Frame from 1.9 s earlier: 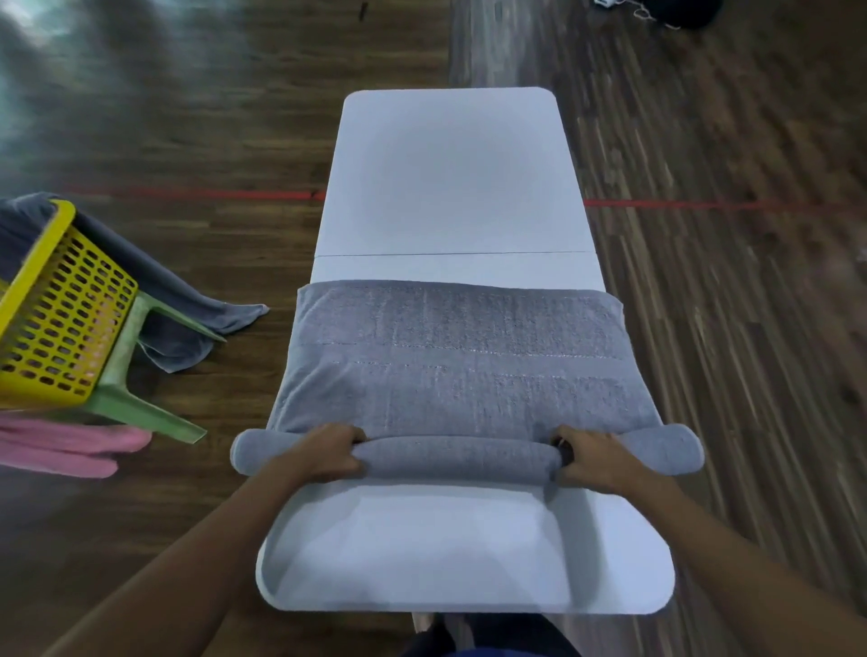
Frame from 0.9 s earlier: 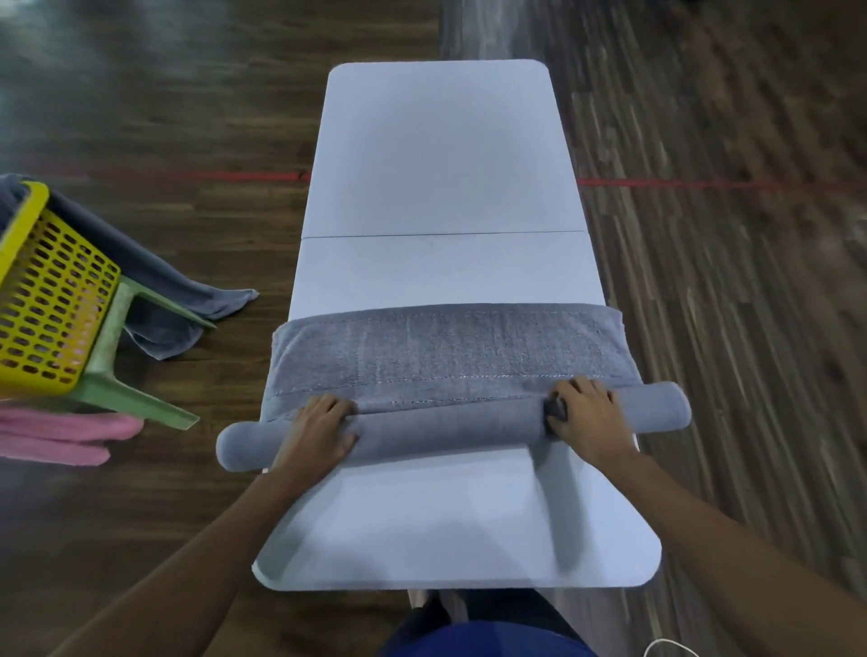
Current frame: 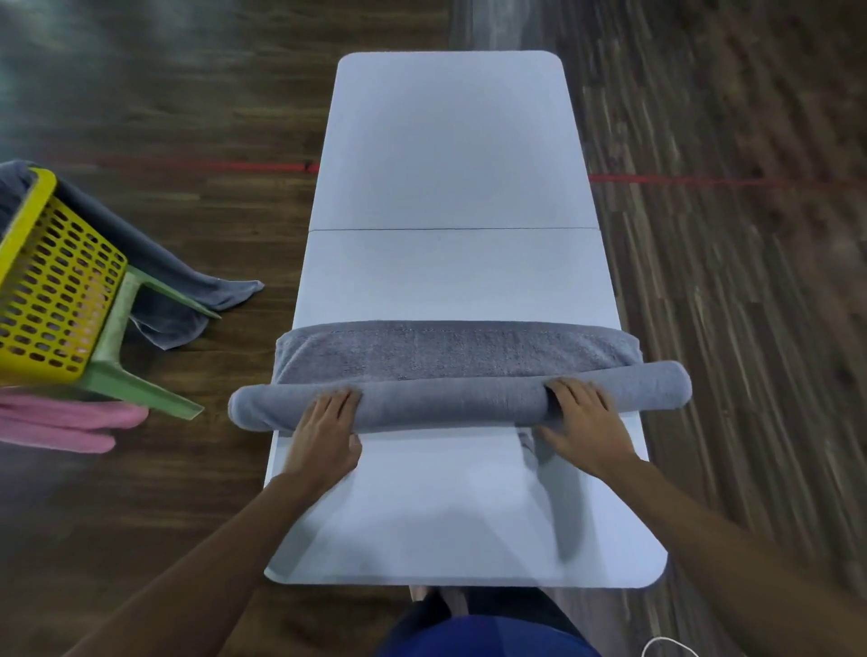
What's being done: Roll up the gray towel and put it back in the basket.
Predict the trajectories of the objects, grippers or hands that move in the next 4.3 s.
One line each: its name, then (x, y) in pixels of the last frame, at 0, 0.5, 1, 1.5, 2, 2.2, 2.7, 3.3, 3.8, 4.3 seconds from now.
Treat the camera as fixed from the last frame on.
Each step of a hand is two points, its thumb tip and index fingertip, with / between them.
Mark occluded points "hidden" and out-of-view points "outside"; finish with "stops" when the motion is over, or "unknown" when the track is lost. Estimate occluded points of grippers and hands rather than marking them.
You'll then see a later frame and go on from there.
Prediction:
gray towel: (458, 386) (456, 386) (455, 395) (458, 393) (470, 332) (453, 369) (455, 394) (433, 391) (86, 454) outside
left hand: (349, 444)/(352, 403) (351, 398)/(350, 386) (353, 416)/(354, 394) (358, 416)/(353, 377) (420, 392)/(395, 386) (448, 401)/(422, 402) (408, 447)/(413, 422) (357, 452)/(330, 422) (6, 528)/outside outside
right hand: (543, 432)/(552, 396) (555, 394)/(552, 371) (551, 410)/(539, 380) (541, 415)/(544, 383) (508, 382)/(528, 373) (489, 387)/(514, 381) (415, 413)/(501, 376) (419, 414)/(463, 358) (61, 487)/(122, 403) outside

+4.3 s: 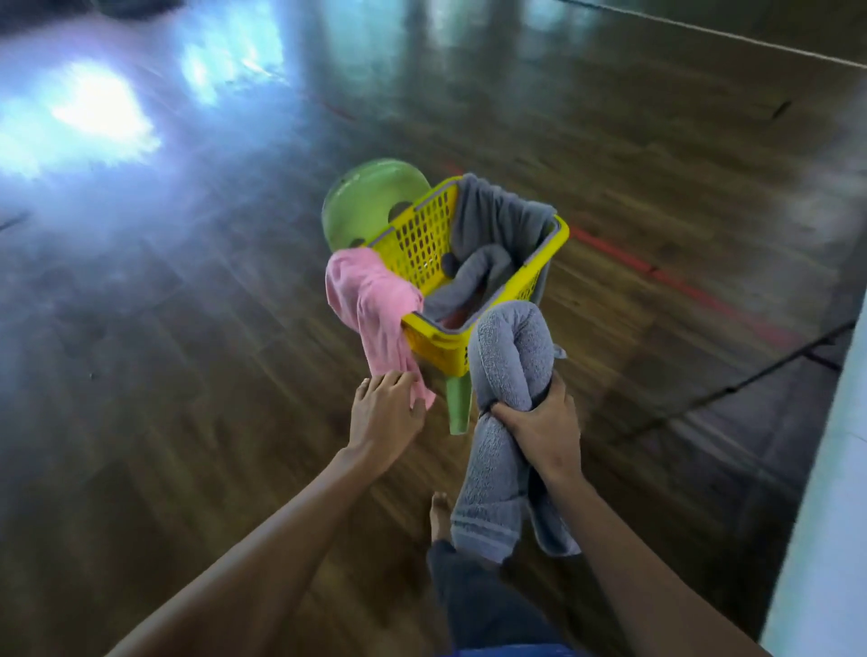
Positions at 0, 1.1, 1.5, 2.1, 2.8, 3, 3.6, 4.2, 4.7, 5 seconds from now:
gray towel: (505, 393) (471, 253) (476, 281) (475, 285) (475, 254) (466, 235) (469, 263) (476, 266) stops
left hand: (415, 398)/(413, 384) (413, 231)/(424, 228) (398, 247)/(409, 250) (398, 248)/(408, 251) (397, 248)/(404, 249) (399, 245)/(405, 248) (400, 244)/(404, 248) (387, 240)/(394, 242) (342, 276)/(358, 269) (345, 280)/(358, 268)
right hand: (489, 405)/(541, 374) (457, 242)/(504, 249) (460, 274)/(504, 278) (458, 279)/(503, 283) (460, 250)/(502, 241) (456, 239)/(483, 213) (454, 271)/(469, 243) (429, 251)/(434, 250) (384, 291)/(393, 287) (409, 295)/(413, 297)

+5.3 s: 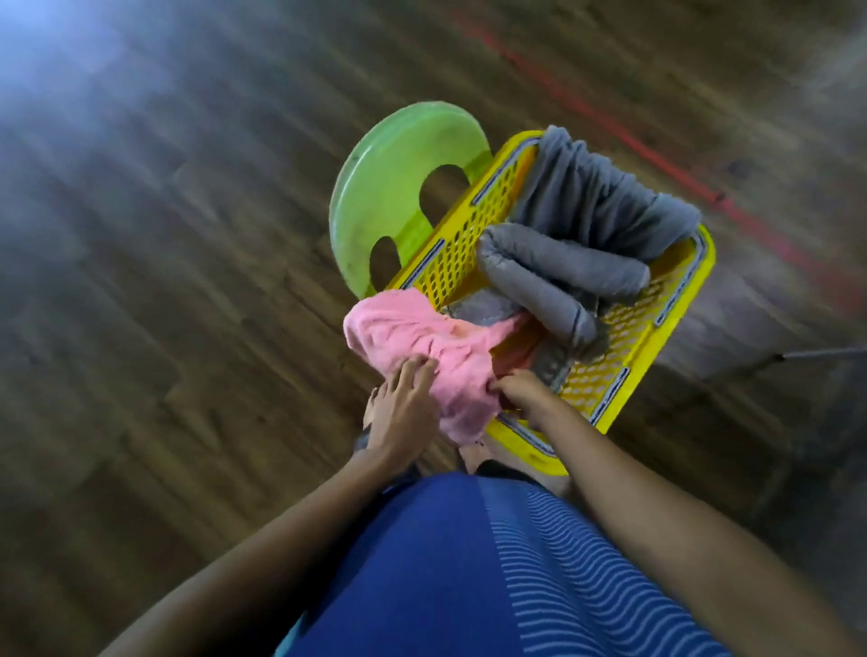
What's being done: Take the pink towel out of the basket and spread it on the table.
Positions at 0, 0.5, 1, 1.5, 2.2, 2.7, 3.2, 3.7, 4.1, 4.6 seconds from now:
pink towel: (431, 350) (430, 356) (434, 359) (441, 361) (460, 366) (453, 371) (448, 382) (479, 378) stops
left hand: (431, 403)/(431, 367) (478, 430)/(450, 397) (450, 408)/(450, 406) (482, 431)/(479, 432) (442, 355)/(442, 356) (423, 334)/(429, 348) (425, 314)/(431, 322) (468, 303)/(467, 293) (475, 275)/(475, 272) (469, 290)/(471, 268)
right hand: (491, 396)/(491, 389) (485, 400)/(489, 375) (487, 405)/(489, 378) (511, 377)/(514, 381) (519, 413)/(514, 401) (482, 357)/(487, 358) (450, 333)/(446, 319) (478, 292)/(472, 293) (486, 277)/(483, 254) (544, 268)/(520, 261)

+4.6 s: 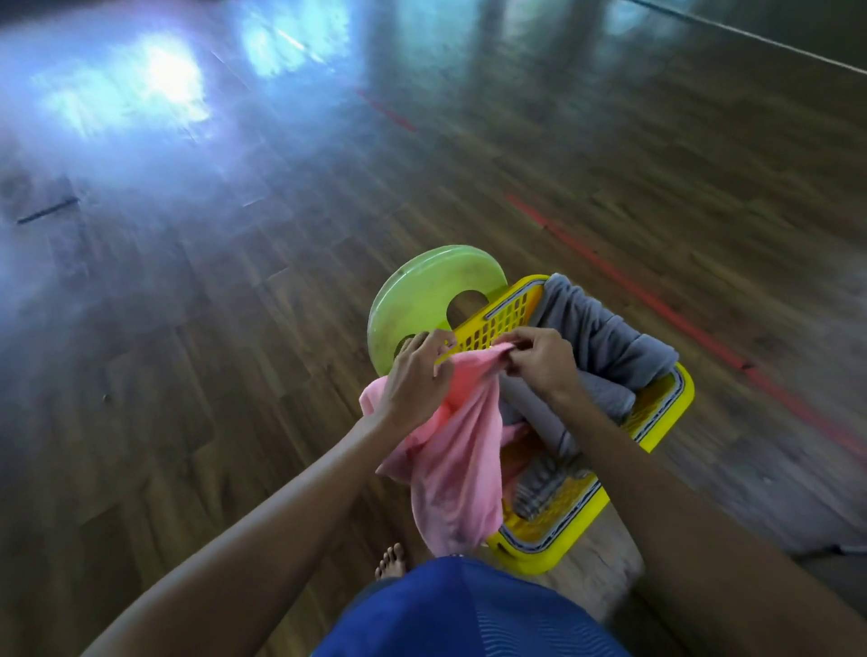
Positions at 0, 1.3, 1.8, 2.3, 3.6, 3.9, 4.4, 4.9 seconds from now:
pink towel: (454, 440) (465, 431) (478, 403) (458, 418) (474, 389) (471, 376) (480, 384) (474, 387)
left hand: (449, 361)/(454, 346) (495, 306)/(487, 321) (409, 334)/(421, 326) (479, 304)/(485, 300) (485, 254)/(482, 272) (490, 254)/(475, 277) (493, 260)/(485, 279) (491, 267)/(492, 280)
right hand: (511, 356)/(493, 348) (477, 343)/(480, 327) (585, 300)/(581, 318) (511, 305)/(515, 313) (505, 246)/(501, 255) (529, 243)/(530, 251) (526, 250)/(521, 256) (501, 265)/(501, 272)

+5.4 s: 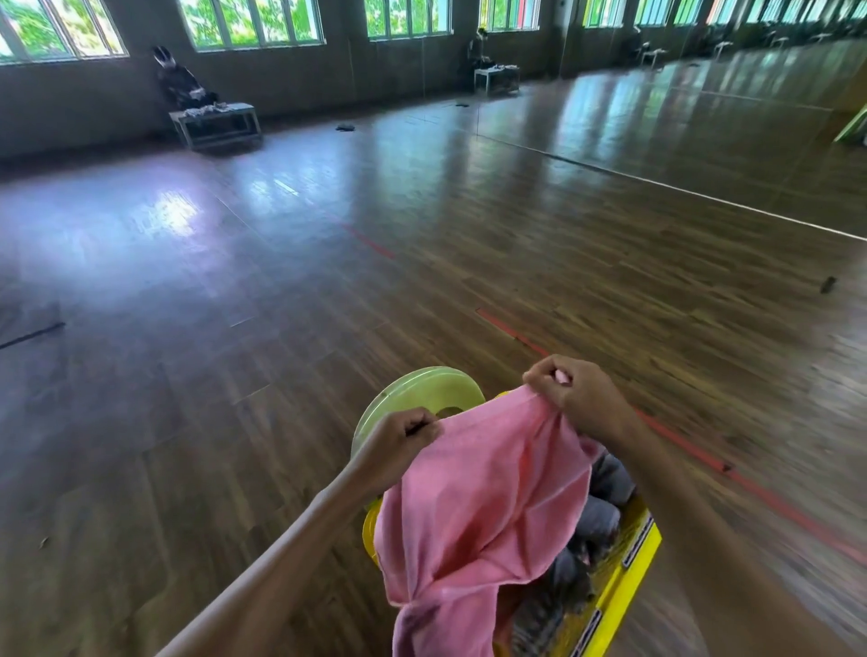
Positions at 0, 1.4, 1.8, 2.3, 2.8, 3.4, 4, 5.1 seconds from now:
pink towel: (481, 515) (490, 535) outside outside outside outside outside outside
left hand: (444, 424)/(438, 441) (439, 447)/(421, 464) (500, 506)/(497, 525) outside outside outside outside outside
right hand: (522, 377)/(526, 384) (543, 409)/(537, 417) (685, 537)/(682, 568) unknown

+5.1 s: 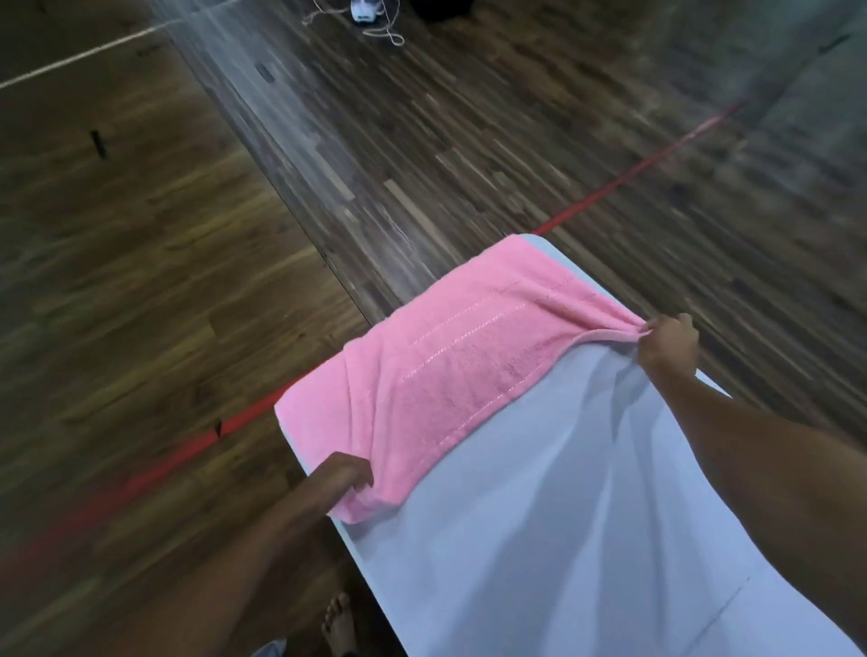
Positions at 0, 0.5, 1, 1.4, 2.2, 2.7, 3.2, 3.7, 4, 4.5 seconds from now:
pink towel: (447, 359) (439, 368) (449, 363) (447, 357) (485, 430) (563, 522) outside outside outside outside
left hand: (373, 481)/(366, 488) (387, 463)/(388, 449) (391, 452)/(383, 450) (406, 448)/(385, 409) outside/(533, 636) outside outside outside outside outside
right hand: (657, 342)/(648, 341) (582, 312)/(623, 324) (561, 309)/(556, 294) (508, 306)/(540, 285) (683, 509)/(718, 465) outside outside outside outside outside

